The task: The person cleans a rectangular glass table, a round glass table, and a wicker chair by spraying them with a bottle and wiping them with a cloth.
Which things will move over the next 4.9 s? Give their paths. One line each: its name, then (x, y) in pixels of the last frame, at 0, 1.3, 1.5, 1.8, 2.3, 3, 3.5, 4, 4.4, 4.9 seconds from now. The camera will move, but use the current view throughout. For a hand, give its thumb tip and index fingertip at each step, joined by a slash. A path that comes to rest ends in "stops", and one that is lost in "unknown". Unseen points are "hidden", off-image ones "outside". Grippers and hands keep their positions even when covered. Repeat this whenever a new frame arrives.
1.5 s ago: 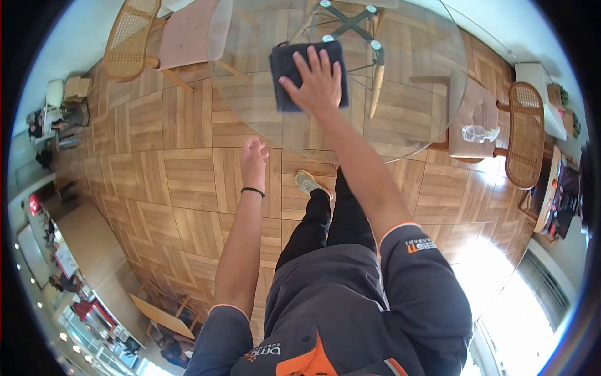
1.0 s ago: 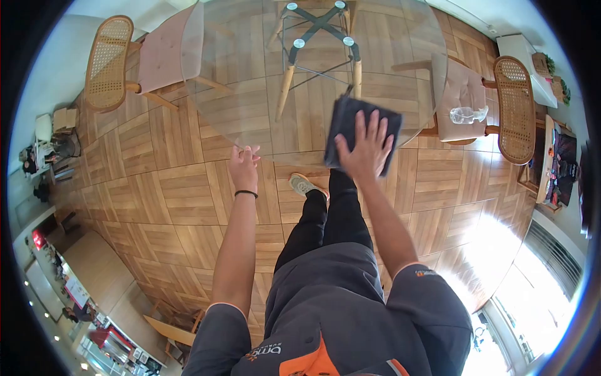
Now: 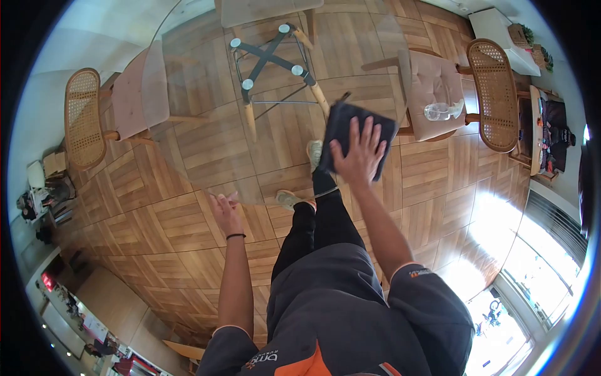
dark gray cleaning cloth: (358, 141) (317, 18) outside (359, 35) (245, 38) (299, 80) (268, 19) (281, 113) (345, 152) (382, 48)
left hand: (220, 194)/(211, 188) (220, 197)/(209, 194) (219, 197)/(213, 195) (220, 197)/(214, 195) (220, 195)/(214, 193) (221, 196)/(214, 191) (220, 195)/(215, 190) (220, 196)/(215, 190) (223, 241)/(226, 236) (253, 254)/(256, 255)
right hand: (336, 140)/(357, 116) (297, 26)/(305, 4) outside (337, 37)/(352, 18) (229, 54)/(228, 29) (277, 89)/(286, 58) (247, 29)/(254, 4) (264, 129)/(266, 96) (323, 158)/(338, 128) (362, 44)/(380, 28)

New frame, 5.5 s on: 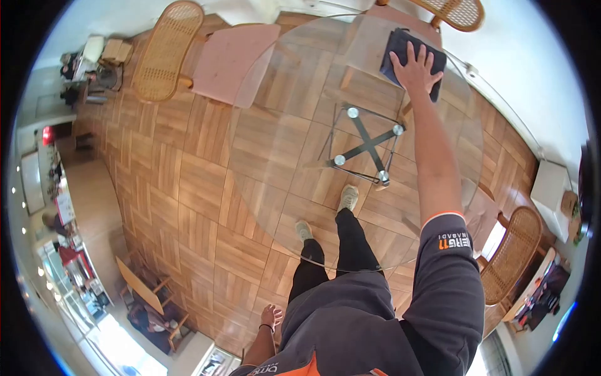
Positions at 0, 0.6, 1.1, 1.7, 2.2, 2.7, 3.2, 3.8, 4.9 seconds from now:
dark gray cleaning cloth: (412, 64) (278, 99) (289, 232) (407, 259) (460, 213) (474, 160) (468, 100) (385, 24) (236, 149)
left hand: (273, 304)/(271, 303) (288, 297)/(285, 293) (271, 287)/(267, 279) (271, 284)/(272, 284) (310, 261)/(291, 258) (284, 258)/(275, 256) (269, 227)/(266, 228) (282, 227)/(270, 232) (265, 247)/(263, 243)
right hand: (394, 56)/(412, 43) (256, 123)/(262, 85) (278, 251)/(272, 229) (389, 265)/(407, 249) (459, 213)/(473, 209) (479, 152)/(477, 151) (467, 86)/(471, 92) (367, 19)/(381, 14) (229, 172)/(229, 155)

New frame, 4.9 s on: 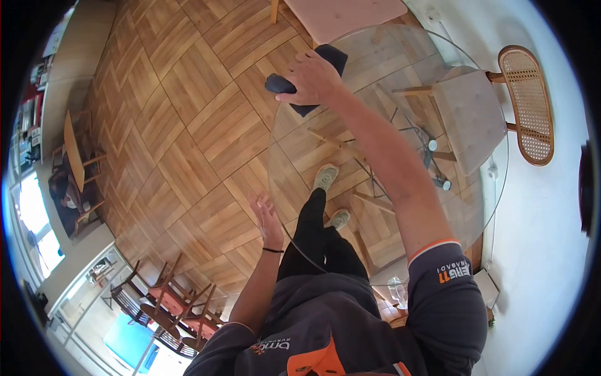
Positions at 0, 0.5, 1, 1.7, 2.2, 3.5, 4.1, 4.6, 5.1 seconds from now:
dark gray cleaning cloth: (307, 80) (276, 170) (294, 240) (340, 275) (340, 284) (471, 232) (489, 205) (418, 267) (356, 256)
left hand: (258, 203)/(250, 193) (229, 258)/(227, 247) (237, 288)/(233, 275) (227, 271)/(221, 252) (238, 270)/(233, 250) (288, 196)/(258, 196) (301, 201)/(267, 205) (280, 203)/(271, 193) (264, 167)/(272, 173)
right hand: (280, 97)/(290, 78) (262, 196)/(260, 173) (290, 259)/(288, 246) (330, 278)/(336, 275) (353, 295)/(351, 280) (488, 230)/(481, 227) (504, 198)/(497, 196) (433, 277)/(430, 263) (363, 275)/(371, 267)

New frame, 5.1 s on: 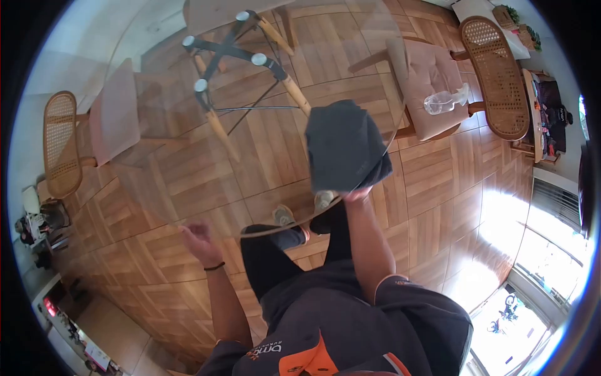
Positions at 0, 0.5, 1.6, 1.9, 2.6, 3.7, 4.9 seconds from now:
dark gray cleaning cloth: (347, 148) (350, 76) (265, 188) (292, 178) (236, 209) (372, 100) (296, 32)
left hand: (178, 230)/(196, 223) (183, 230)/(197, 223) (185, 232)/(200, 222) (183, 231)/(200, 220) (181, 230)/(169, 219) stops
right hand: (382, 144)/(368, 129) (380, 74)/(373, 67) (282, 174)/(260, 181) (316, 171)/(291, 171) (254, 198)/(224, 201) (402, 99)/(388, 88) (324, 16)/(304, 12)

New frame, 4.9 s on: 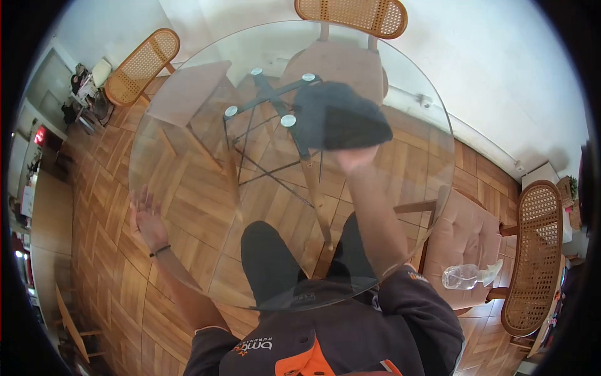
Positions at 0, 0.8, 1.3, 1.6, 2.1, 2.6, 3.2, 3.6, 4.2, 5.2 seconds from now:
dark gray cleaning cloth: (342, 117) (387, 65) (408, 98) (398, 69) (405, 112) (416, 208) (221, 280) (301, 241) (261, 252) (190, 157)
left hand: (129, 205)/(134, 189) (128, 206)/(122, 189) (127, 207)/(122, 191) (127, 206)/(122, 191) (130, 207)/(119, 194) (131, 205)/(114, 193) (132, 206)/(107, 195) (133, 207)/(107, 197) (121, 197)/(119, 184) (172, 53)/(187, 50)
right hand: (378, 114)/(359, 98) (407, 60)/(402, 51) (436, 97)/(424, 80) (425, 69)/(413, 58) (434, 113)/(425, 96) (444, 219)/(438, 194) (245, 309)/(232, 276) (329, 271)/(316, 243) (285, 276)/(261, 247) (195, 169)/(192, 144)

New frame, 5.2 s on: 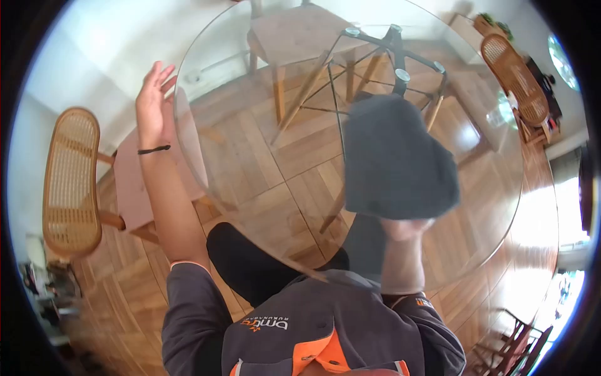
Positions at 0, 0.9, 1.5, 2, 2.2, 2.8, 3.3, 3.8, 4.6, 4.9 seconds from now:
dark gray cleaning cloth: (399, 160) (233, 90) (239, 40) (269, 26) (276, 10) (302, 6) outside outside (290, 32) (315, 86)
left hand: (153, 67)/(163, 62) (187, 51)/(184, 45) (186, 52)/(183, 59) (192, 56)/(168, 58) (188, 54)/(172, 58) (176, 130)/(160, 130) (189, 139)/(168, 127) (188, 138)/(168, 126) (186, 134)/(168, 123) (185, 134)/(168, 124)
right hand: (431, 158)/(410, 134) (275, 93)/(245, 75) (266, 29)/(245, 17) (305, 17)/(282, 2) (306, 1)/outside (332, 5)/outside (315, 2)/outside (352, 3)/outside (320, 46)/(311, 26) (339, 92)/(329, 63)

